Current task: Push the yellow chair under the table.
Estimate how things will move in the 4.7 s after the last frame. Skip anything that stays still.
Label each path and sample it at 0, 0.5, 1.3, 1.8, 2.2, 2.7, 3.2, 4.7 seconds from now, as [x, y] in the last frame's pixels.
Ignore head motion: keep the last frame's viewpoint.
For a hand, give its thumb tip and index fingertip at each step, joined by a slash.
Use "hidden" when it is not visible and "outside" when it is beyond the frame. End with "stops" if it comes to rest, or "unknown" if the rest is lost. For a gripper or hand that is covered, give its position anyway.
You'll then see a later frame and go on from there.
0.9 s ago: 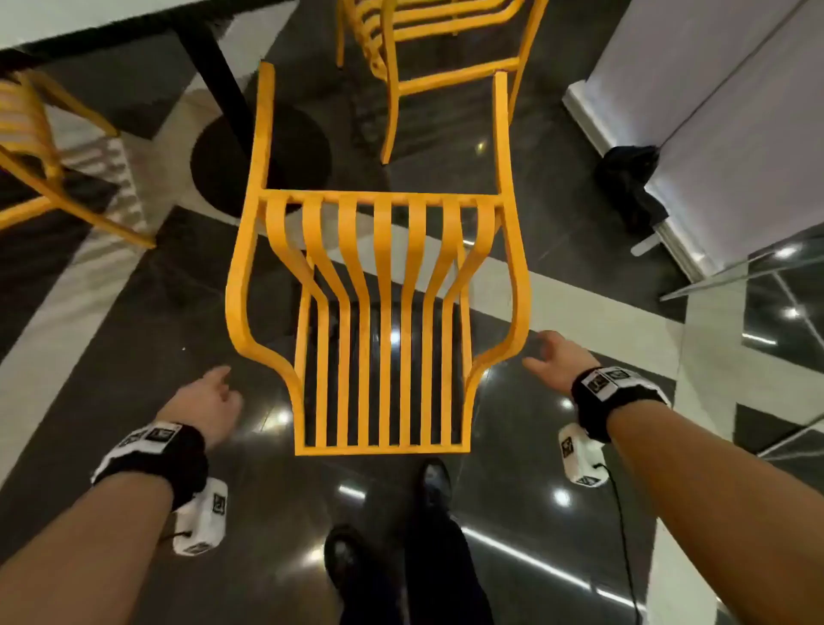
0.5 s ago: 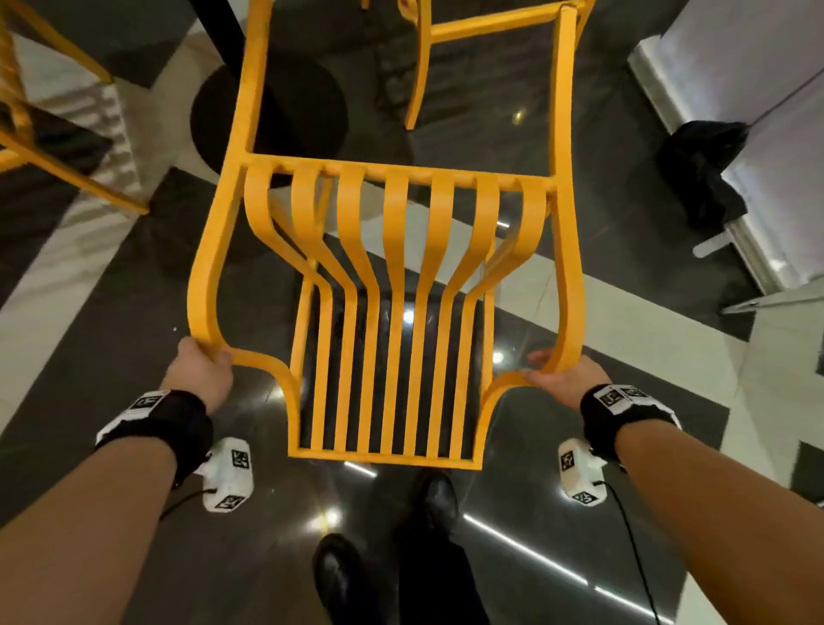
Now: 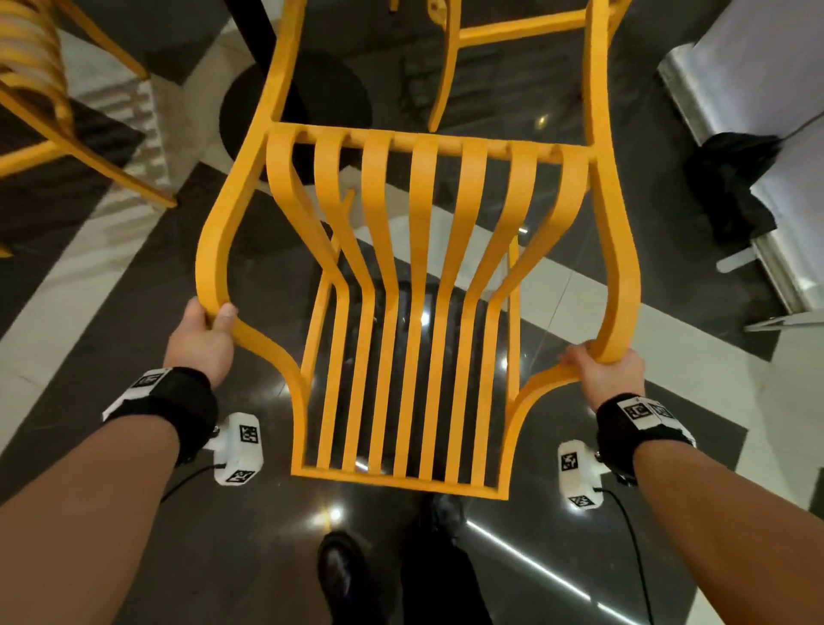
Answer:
yellow slatted chair: [415, 290] [390, 388] [390, 433] [396, 389] [383, 372] [347, 325] [171, 360] [65, 49]
left hand: [226, 306]/[229, 311] [118, 296]/[87, 282] outside outside outside [138, 558]/[206, 507] outside/[35, 522] outside
right hand: [568, 350]/[568, 363] [644, 345]/[627, 365] [674, 307]/[662, 305] [628, 298]/[691, 271] outside/[581, 543] [693, 500]/[638, 457] [552, 408]/[491, 398] [373, 93]/[385, 95]

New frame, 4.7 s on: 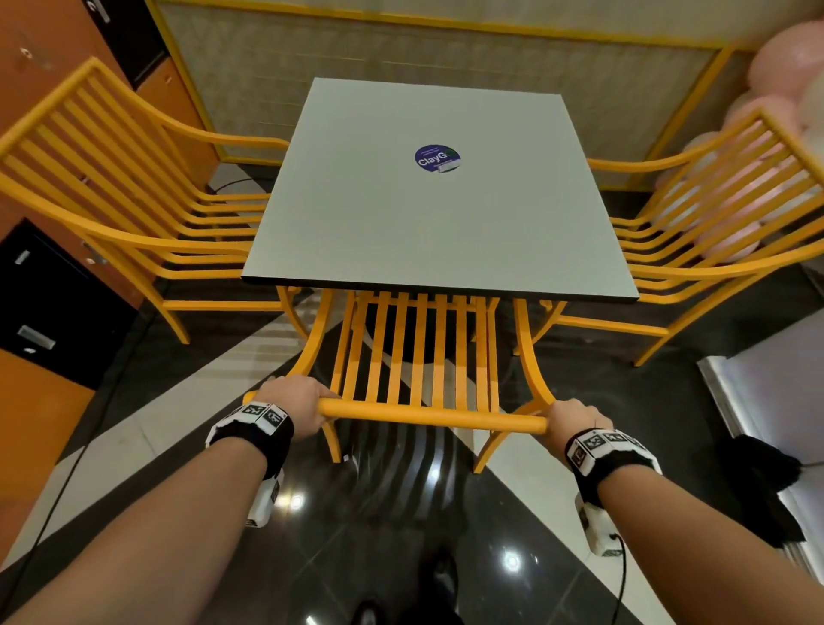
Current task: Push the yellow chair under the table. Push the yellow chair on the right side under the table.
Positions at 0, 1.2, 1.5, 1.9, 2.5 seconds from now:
yellow slatted chair: [415, 374] [385, 364] stops
right hand: [545, 431]/[548, 429] [785, 377]/[794, 349] unknown

